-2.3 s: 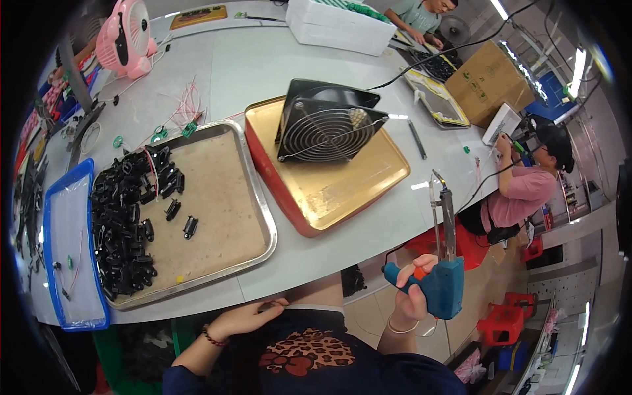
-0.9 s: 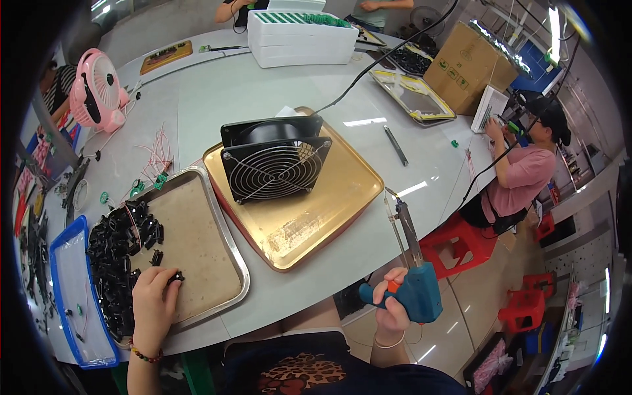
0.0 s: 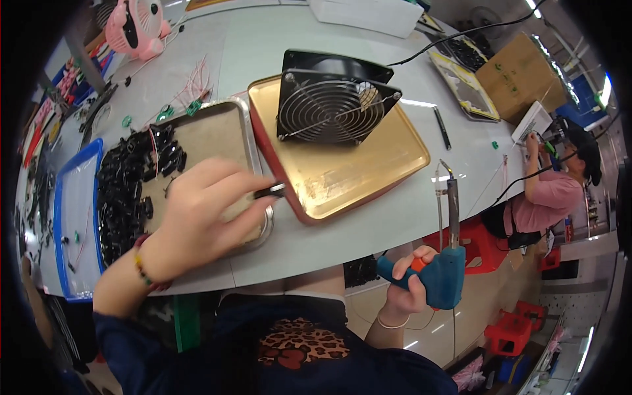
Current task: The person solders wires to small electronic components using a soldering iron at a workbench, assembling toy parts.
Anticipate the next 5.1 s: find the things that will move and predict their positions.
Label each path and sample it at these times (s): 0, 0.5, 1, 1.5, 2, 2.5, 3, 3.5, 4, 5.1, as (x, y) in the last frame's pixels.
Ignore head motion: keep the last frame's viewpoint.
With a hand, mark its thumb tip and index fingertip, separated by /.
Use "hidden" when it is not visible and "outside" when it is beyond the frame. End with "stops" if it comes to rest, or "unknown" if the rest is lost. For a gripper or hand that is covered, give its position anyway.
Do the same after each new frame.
small black plastic toy part: (270, 191) (312, 193) stops
small black plastic toy part: (168, 197) (168, 197) (168, 197) (168, 197) (196, 216) (349, 174) (344, 180) (342, 177) (336, 188) (336, 188)
green circuit board with wires: (127, 121) (127, 121) (127, 121) (127, 121) (127, 121) (127, 121) (127, 121) (127, 121) hidden (44, 107)
left hand: (262, 199)/(263, 182) (308, 200)/(304, 192) (261, 202)/(261, 186) (178, 207)/(171, 201) (195, 217)/(191, 208) (339, 173)/(343, 165) (341, 182)/(341, 170) (335, 181)/(329, 173) (166, 103)/(165, 98) (53, 107)/(59, 95)
right hand: (413, 277)/(427, 252) (419, 280)/(432, 256) (420, 281)/(434, 255) (414, 282)/(429, 258) (420, 282)/(434, 258) (423, 285)/(435, 263) (421, 283)/(434, 261) (418, 283)/(432, 258) stops

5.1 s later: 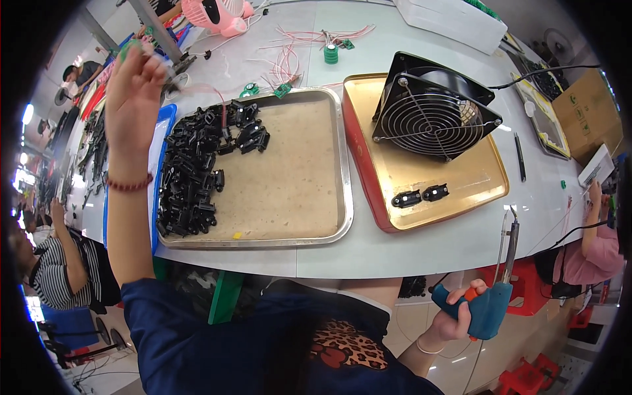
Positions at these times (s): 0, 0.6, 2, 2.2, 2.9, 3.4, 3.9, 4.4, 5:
teal soldering gun: (487, 307) (488, 312) hidden (480, 291) (473, 309) stops
green circuit board with wires: (128, 49) (264, 194) (270, 194) (232, 188) (218, 115) (178, 131) (183, 153) (225, 168) (254, 179)
left hand: (137, 54)/(145, 44) (257, 187)/(266, 167) (262, 206)/(261, 196) (231, 198)/(230, 188) (208, 115)/(217, 115) (179, 134)/(179, 143) (185, 158)/(185, 156) (227, 178)/(214, 160) (266, 191)/(258, 174)
right hand: (465, 305)/(481, 286) (466, 308)/(484, 286) (458, 308)/(467, 278) (457, 293)/(468, 269) (449, 306)/(466, 286) (453, 304)/(469, 283) (452, 303)/(467, 281) (453, 303)/(469, 283) (454, 305)/(471, 285)

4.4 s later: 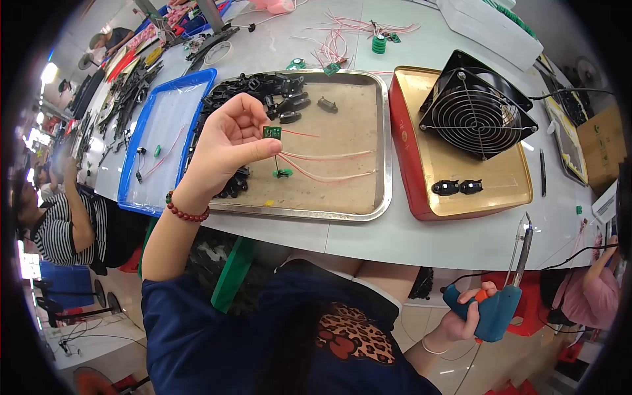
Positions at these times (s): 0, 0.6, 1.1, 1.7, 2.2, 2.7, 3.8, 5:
teal soldering gun: (496, 311) (496, 311) (494, 313) (488, 318) (475, 320) (468, 316) (468, 313) (473, 312)
green circuit board with wires: (272, 133) (306, 148) (343, 147) (409, 145) (419, 166) (425, 163) stops
left hand: (276, 142)/(265, 121) (317, 161)/(312, 142) (346, 154)/(345, 162) (429, 162)/(408, 161) (442, 175)/(420, 180) (443, 171)/(423, 173) stops
right hand: (473, 304)/(490, 286) (474, 306)/(491, 288) (472, 308)/(492, 290) (464, 311)/(485, 291) (446, 308)/(468, 286) (439, 305)/(450, 293) (436, 304)/(447, 293) (443, 310)/(460, 283)

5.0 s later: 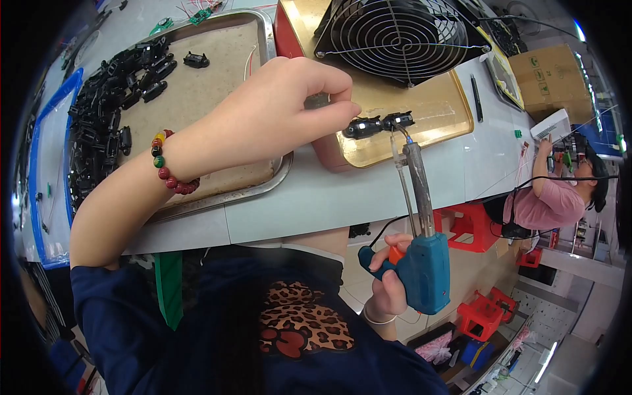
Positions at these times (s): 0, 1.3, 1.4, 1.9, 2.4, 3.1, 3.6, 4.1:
green circuit board with wires: (320, 99) (310, 126) (308, 100) (324, 68) (332, 75) (340, 104) stops
left hand: (350, 111)/(322, 118) (272, 152)/(315, 124) (277, 125)/(321, 100) (309, 88)/(339, 87) (311, 103)/(324, 101) (326, 120)/(320, 115) stops
right hand: (387, 273)/(400, 236) (395, 269)/(408, 234) (394, 269)/(407, 235) (394, 267)/(406, 234) (394, 268)/(407, 233) (390, 261)/(390, 248) (387, 264)/(390, 253) (384, 257)/(389, 252)

